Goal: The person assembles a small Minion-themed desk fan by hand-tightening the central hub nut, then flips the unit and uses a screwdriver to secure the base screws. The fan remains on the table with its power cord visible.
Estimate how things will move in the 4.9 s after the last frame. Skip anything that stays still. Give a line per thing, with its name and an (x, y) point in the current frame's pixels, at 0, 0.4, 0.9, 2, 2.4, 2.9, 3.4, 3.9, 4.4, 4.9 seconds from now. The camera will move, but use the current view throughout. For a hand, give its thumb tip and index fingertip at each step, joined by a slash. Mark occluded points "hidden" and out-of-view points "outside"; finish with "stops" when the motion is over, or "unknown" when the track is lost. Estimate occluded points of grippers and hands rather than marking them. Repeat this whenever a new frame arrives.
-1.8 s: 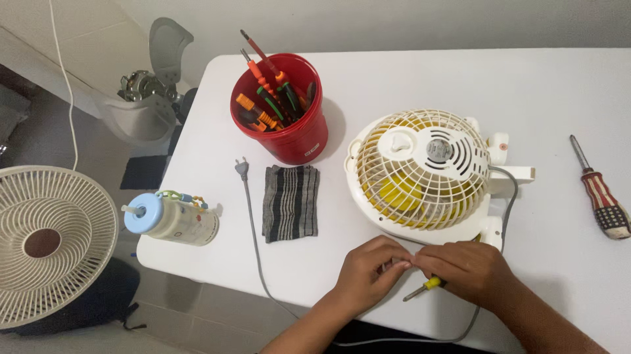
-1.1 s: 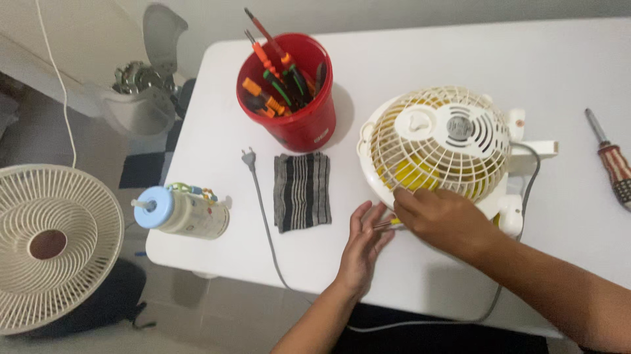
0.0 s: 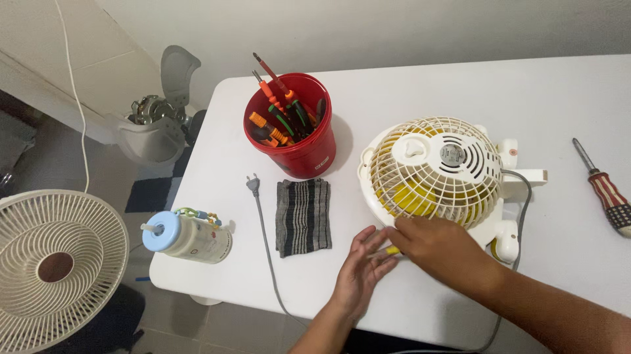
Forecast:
black and yellow screwdriver: (396, 250) (494, 237) (508, 214) (526, 216) (532, 215) (518, 224) (501, 234) (498, 234) (491, 242) (488, 240)
small white and yellow desk fan: (435, 178) (435, 178) (442, 174) (449, 168) (449, 167) (448, 168) (447, 165) (448, 164) (446, 165) (444, 168)
left hand: (360, 242)/(373, 227) (407, 269)/(408, 247) (460, 248)/(459, 245) (446, 234)/(453, 230) (447, 234)/(453, 230) (446, 234)/(455, 228) (452, 244)/(468, 241) (453, 244)/(468, 241) (449, 247)/(463, 245) (452, 266)/(457, 252)
right hand: (403, 251)/(395, 233) (485, 251)/(490, 226) (511, 227)/(522, 208) (532, 224)/(560, 183) (544, 208)/(564, 180) (509, 231)/(548, 200) (490, 242)/(515, 212) (486, 244)/(509, 212) (496, 251)/(507, 228) (490, 254)/(504, 232)

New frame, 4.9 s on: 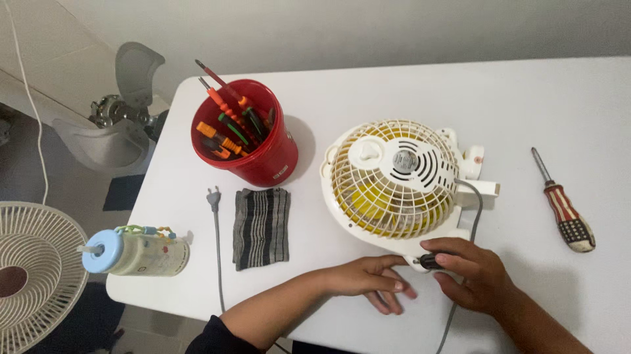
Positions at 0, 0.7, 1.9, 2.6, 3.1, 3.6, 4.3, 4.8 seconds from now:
left hand: (398, 285)/(409, 267) (388, 277)/(418, 268) (387, 279)/(418, 268) (386, 281)/(417, 268) (386, 282)/(416, 266) (382, 266)/(417, 260) (380, 263)/(418, 257) (381, 264)/(415, 266)
right hand: (435, 273)/(442, 254) (425, 271)/(434, 255) (428, 274)/(437, 261) (432, 266)/(437, 253) (420, 271)/(432, 259) (420, 263)/(439, 244) (422, 263)/(437, 249) (426, 267)/(436, 252)

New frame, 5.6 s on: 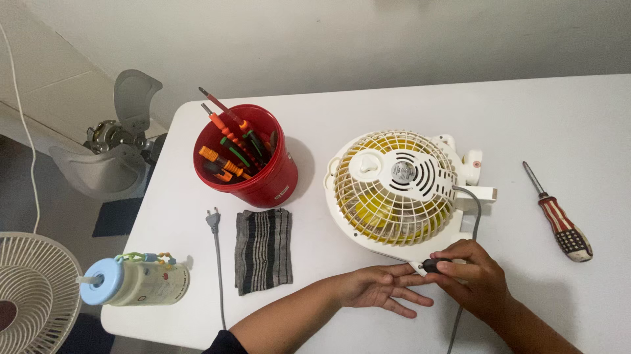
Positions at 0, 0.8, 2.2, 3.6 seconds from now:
right hand: (430, 275)/(442, 260) (438, 276)/(441, 263) (431, 282)/(430, 267) (423, 277)/(428, 260)

